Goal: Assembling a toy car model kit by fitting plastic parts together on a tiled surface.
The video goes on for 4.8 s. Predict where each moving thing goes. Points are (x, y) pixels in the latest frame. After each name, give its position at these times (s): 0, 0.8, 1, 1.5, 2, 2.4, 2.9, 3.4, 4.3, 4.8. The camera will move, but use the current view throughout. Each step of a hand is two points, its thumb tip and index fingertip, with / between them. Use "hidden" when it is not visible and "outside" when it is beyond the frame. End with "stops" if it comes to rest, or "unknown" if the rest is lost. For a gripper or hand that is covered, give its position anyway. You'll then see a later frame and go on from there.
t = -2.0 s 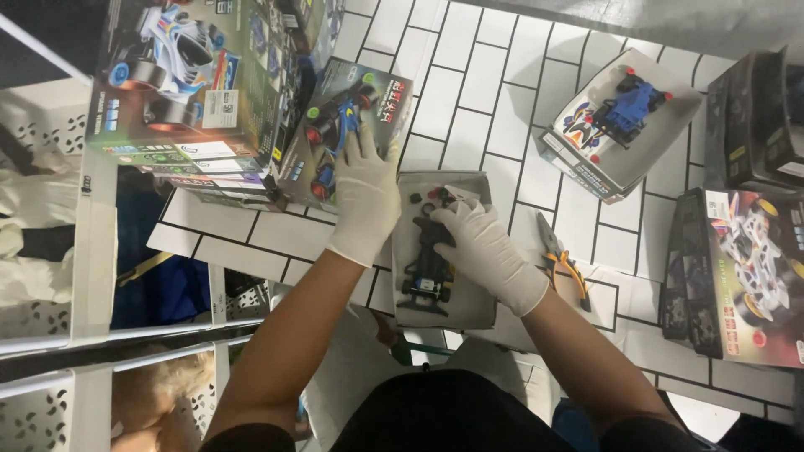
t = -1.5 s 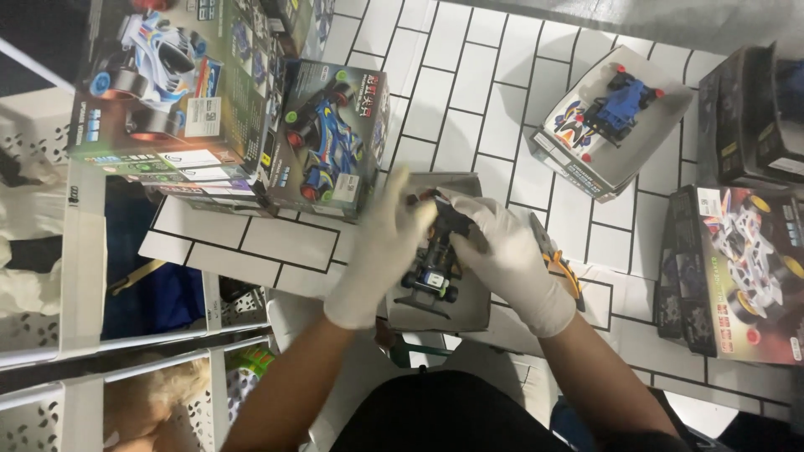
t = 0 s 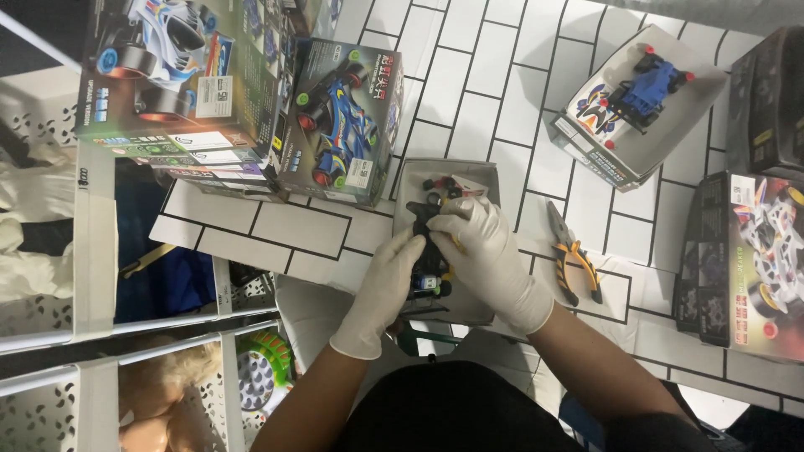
black toy car chassis: (427, 251) (440, 227) (441, 233) (444, 236) (433, 226) (429, 251) (431, 268) (431, 268) (439, 212) (436, 242)
small motor with green gear: (428, 284) (428, 284) (428, 284) (428, 284) (428, 284) (428, 284) (428, 284) (428, 284) (466, 228) (475, 226)
left hand: (421, 234)/(432, 220) (446, 234)/(433, 217) (451, 256)/(434, 229) (452, 259)/(438, 232) (445, 245)/(422, 224) (436, 269)/(408, 235) (461, 234)/(473, 203) (447, 207)/(450, 191) (419, 206)/(418, 196) (423, 287)/(411, 266)
right hand: (436, 232)/(432, 226) (433, 264)/(443, 243) (456, 254)/(463, 216) (459, 244)/(456, 234) (452, 264)/(445, 252) (504, 249)/(498, 225) (454, 226)/(458, 208) (454, 200)/(454, 191) (469, 296)/(469, 287) (481, 253)/(481, 238)

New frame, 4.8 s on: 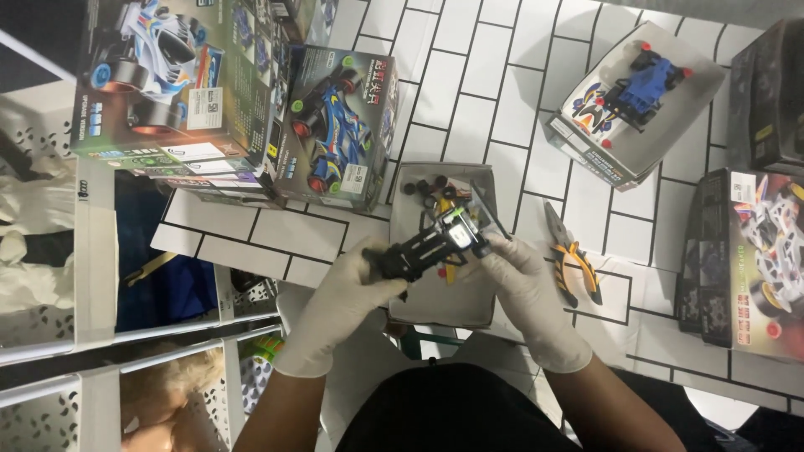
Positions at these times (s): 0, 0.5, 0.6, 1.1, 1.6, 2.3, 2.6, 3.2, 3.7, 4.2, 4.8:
black toy car chassis: (427, 247) (446, 280) (442, 274) (433, 281) (439, 283) (442, 289) (420, 276) (430, 288) stops
thin metal axle: hidden hidden hidden (468, 253) (475, 258) (464, 261) (474, 253) (497, 237) hidden hidden hidden
small motor with green gear: (460, 234) (466, 256) (456, 258) (446, 251) (454, 257) hidden hidden hidden hidden hidden hidden
left hand: (415, 293)/(403, 272) (430, 306)/(424, 244) (446, 283)/(442, 226) (444, 257)/(436, 221) (445, 259)/(444, 227) (461, 257)/(460, 243) (432, 246)/(433, 233) (451, 246)/(460, 243) (459, 250)/(463, 247) (430, 229)/(425, 186) (444, 236)/(452, 221)
right hand: (473, 257)/(473, 243) (478, 267)/(479, 247) (472, 270)/(473, 249) (475, 267)/(471, 255) (481, 268)/(478, 273) (478, 267)/(472, 274) (511, 264)/(486, 263) (514, 269)/(500, 251) (493, 234)/(473, 233) (491, 226)/(475, 207) (444, 243)/(441, 232)

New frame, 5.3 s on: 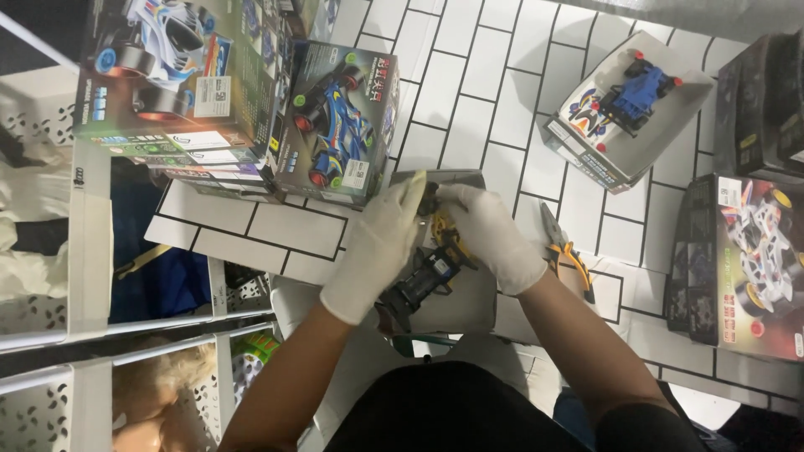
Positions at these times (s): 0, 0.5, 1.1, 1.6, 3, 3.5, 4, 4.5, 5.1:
black toy car chassis: (420, 281) (426, 273) (430, 266) (443, 268) (438, 273) (438, 273) (449, 270) (448, 271) (434, 250)
orange-handled pliers: (563, 250) (563, 250) (563, 250) (563, 250) (468, 252) (481, 248) (541, 240) (550, 255) (550, 255)
left hand: (411, 223)/(424, 182) (419, 264)/(406, 263) (422, 256)/(410, 265) (466, 282)/(448, 240) (414, 223)/(437, 225) (425, 211)/(421, 201) (445, 280)/(427, 233) (437, 293)/(428, 238) (417, 265)/(406, 225)
right hand: (447, 208)/(438, 195) (441, 289)/(428, 252) (445, 278)/(441, 248) (458, 283)/(467, 255) (470, 270)/(450, 238) (480, 273)/(472, 235) (529, 259)/(527, 221) (642, 225)/(650, 210) (484, 243)/(474, 223)

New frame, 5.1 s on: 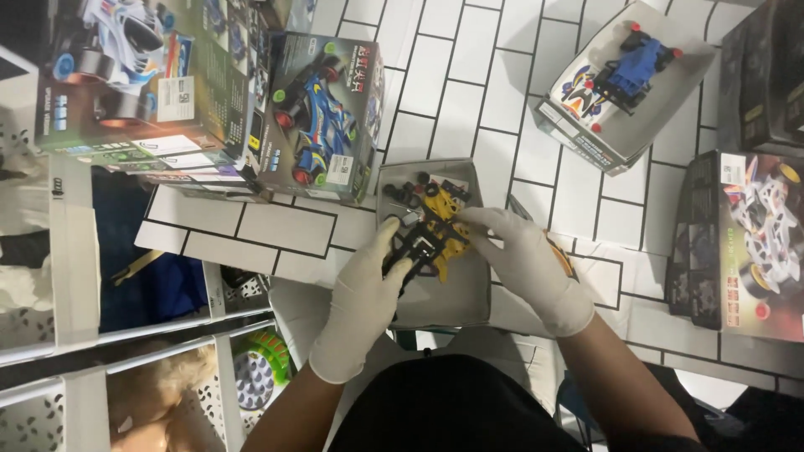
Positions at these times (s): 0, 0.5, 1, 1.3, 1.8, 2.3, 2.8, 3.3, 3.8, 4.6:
black toy car chassis: (417, 247) (423, 228) (401, 236) (401, 237) (359, 232) (370, 244) (378, 241) (382, 237) (381, 238) (430, 231)
black and yellow screwdriver: hidden hidden hidden hidden hidden (424, 233) (422, 244) (423, 242) (425, 251) (447, 229)
left hand: (406, 261)/(394, 220) (414, 234)/(377, 177) (421, 226)/(424, 202) (421, 242)/(413, 219) (368, 199)/(395, 194) (390, 223)/(413, 207) (386, 222)/(399, 209) (381, 201)/(392, 206) (389, 186)/(400, 192) (428, 209)/(430, 192)
right hand: (475, 235)/(463, 215) (471, 215)/(467, 206) (451, 269)/(457, 230) (438, 265)/(422, 241) (448, 250)/(430, 229) (411, 257)/(398, 246) (411, 262)/(400, 254) (410, 257)/(401, 252) (411, 252)/(406, 254) (438, 259)/(440, 255)

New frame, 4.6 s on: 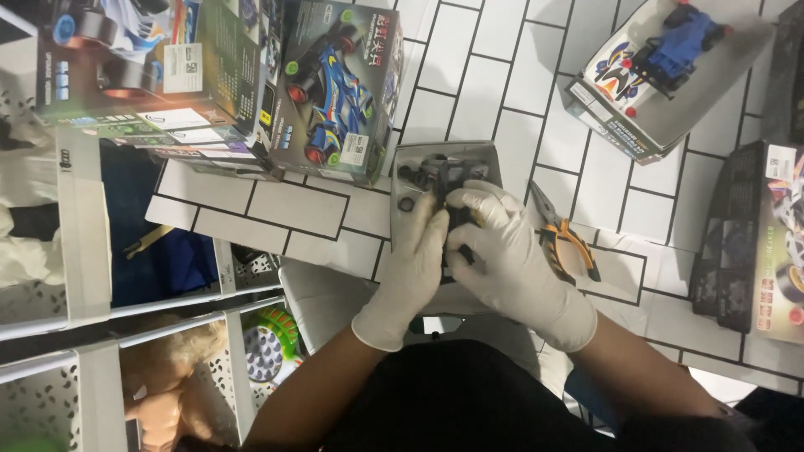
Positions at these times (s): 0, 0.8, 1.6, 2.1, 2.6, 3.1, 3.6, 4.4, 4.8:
black toy car chassis: (452, 226) (491, 213) (491, 213) (491, 213) (491, 213) hidden hidden hidden hidden
gray box tray with yellow car parts: (448, 226) (484, 216) (515, 207) (468, 169) (472, 181) hidden hidden hidden hidden
box lid with white race car picture: hidden hidden hidden (542, 251) (519, 208) (488, 150) (480, 171) (500, 196) (503, 199)
left hand: (447, 198)/(448, 179) (433, 222)/(426, 216) (458, 207)/(446, 192) (403, 180)/(401, 159) (430, 194)/(412, 170) (464, 209)/(419, 148) (415, 234)/(405, 200) (433, 256)/(423, 259) (431, 256)/(421, 242)
right hand: (454, 250)/(456, 246) (533, 225)/(534, 221) (584, 200)/(577, 193) (517, 318)/(501, 311) unknown

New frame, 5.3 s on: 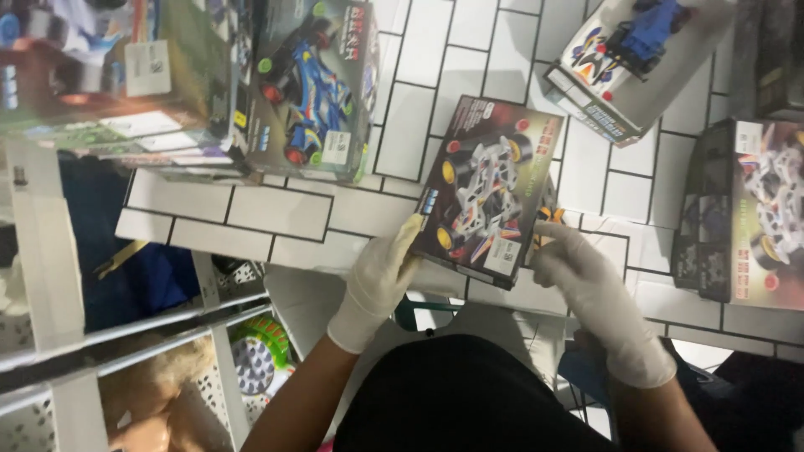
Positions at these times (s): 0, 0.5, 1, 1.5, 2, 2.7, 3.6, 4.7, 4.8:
box lid with white race car picture: (487, 188) (480, 174) (464, 166) (463, 165) (461, 167) (465, 162) (455, 137) (295, 73) (299, 73)
left hand: (419, 246)/(421, 222) (412, 241)/(413, 211) (411, 245)/(412, 217) (408, 240)/(409, 216) (408, 243)/(411, 220) (437, 258)/(424, 216) (427, 209)/(394, 160) (362, 163)/(305, 130) (380, 176)/(334, 141)
right hand: (535, 263)/(532, 226) (504, 270)/(523, 220) (504, 273)/(524, 212) (491, 257)/(501, 212) (502, 262)/(503, 219) (496, 259)/(511, 214) (468, 231)/(501, 169) (575, 105)/(577, 82) (569, 101)/(559, 88)

